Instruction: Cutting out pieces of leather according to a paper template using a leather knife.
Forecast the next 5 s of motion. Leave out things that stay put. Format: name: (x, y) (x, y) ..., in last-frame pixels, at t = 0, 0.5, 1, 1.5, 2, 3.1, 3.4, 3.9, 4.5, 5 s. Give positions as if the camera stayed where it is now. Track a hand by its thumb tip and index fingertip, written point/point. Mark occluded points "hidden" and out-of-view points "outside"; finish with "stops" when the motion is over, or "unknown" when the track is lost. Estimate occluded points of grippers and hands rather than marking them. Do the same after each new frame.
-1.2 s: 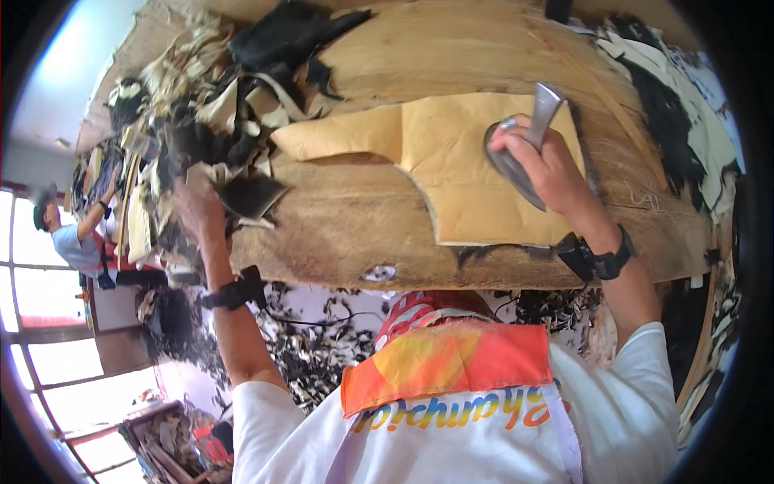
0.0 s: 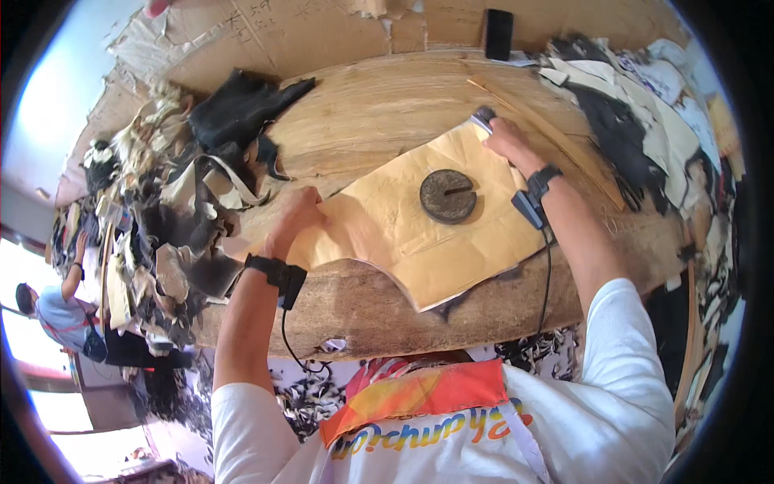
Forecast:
tan paper template: (405, 224) (390, 195) (416, 126) (425, 120) (438, 133) (431, 145) (429, 124) (424, 125) (430, 131) (429, 122)
cream fur-backed leather piece: (453, 302) (463, 223) (408, 192) (438, 189) stops
metal leather knife: (485, 119) (362, 109) (439, 240) (463, 123) (464, 201) (445, 208) (464, 154) (465, 154) (495, 167) (444, 156)
round slotted metal weight: (447, 196) (421, 141) (437, 137) (437, 137) (437, 137) (437, 137) (437, 137) (437, 137) (437, 137) hidden
left hand: (323, 225)/(315, 206) (354, 255)/(331, 237) (349, 54)/(362, 56) (371, 212)/(364, 180) (387, 170)/(347, 132) (371, 188)/(370, 181) (387, 127)/(386, 134) (374, 126)/(375, 134) (358, 126)/(363, 125) (384, 133)/(370, 121)
right hand: (482, 141)/(488, 132) (376, 110)/(368, 107) (444, 237)/(425, 229) (463, 123)/(450, 107) (460, 201)/(451, 189) (460, 202)/(436, 203) (467, 151)/(455, 146) (464, 158)/(455, 150) (490, 167)/(491, 159) (447, 170)/(436, 148)

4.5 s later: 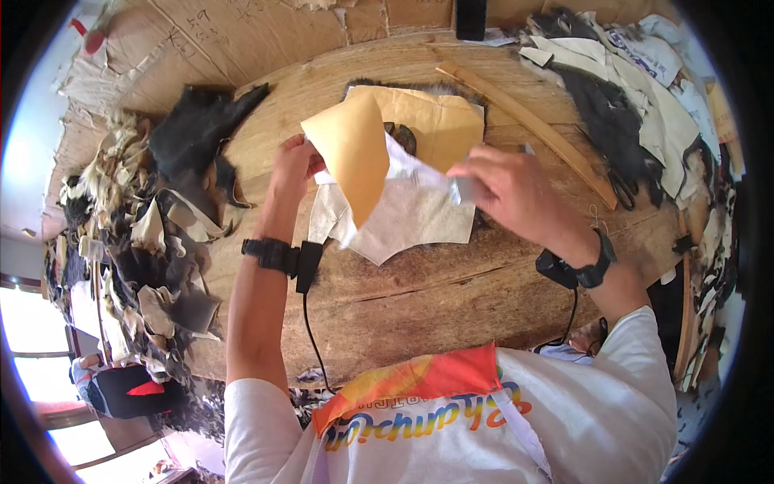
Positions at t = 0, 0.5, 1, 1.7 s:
tan paper template: (393, 145) (396, 127) (397, 133) (399, 142)
metal leather knife: (467, 190) (413, 165) (417, 184) (453, 198)
left hand: (318, 138)/(323, 136) (347, 142)/(333, 127) (371, 181)/(378, 150) (328, 331)/(324, 303)
right hand: (461, 191)/(463, 180) (418, 181)/(405, 157) (427, 201)/(407, 184) (457, 212)/(440, 196)

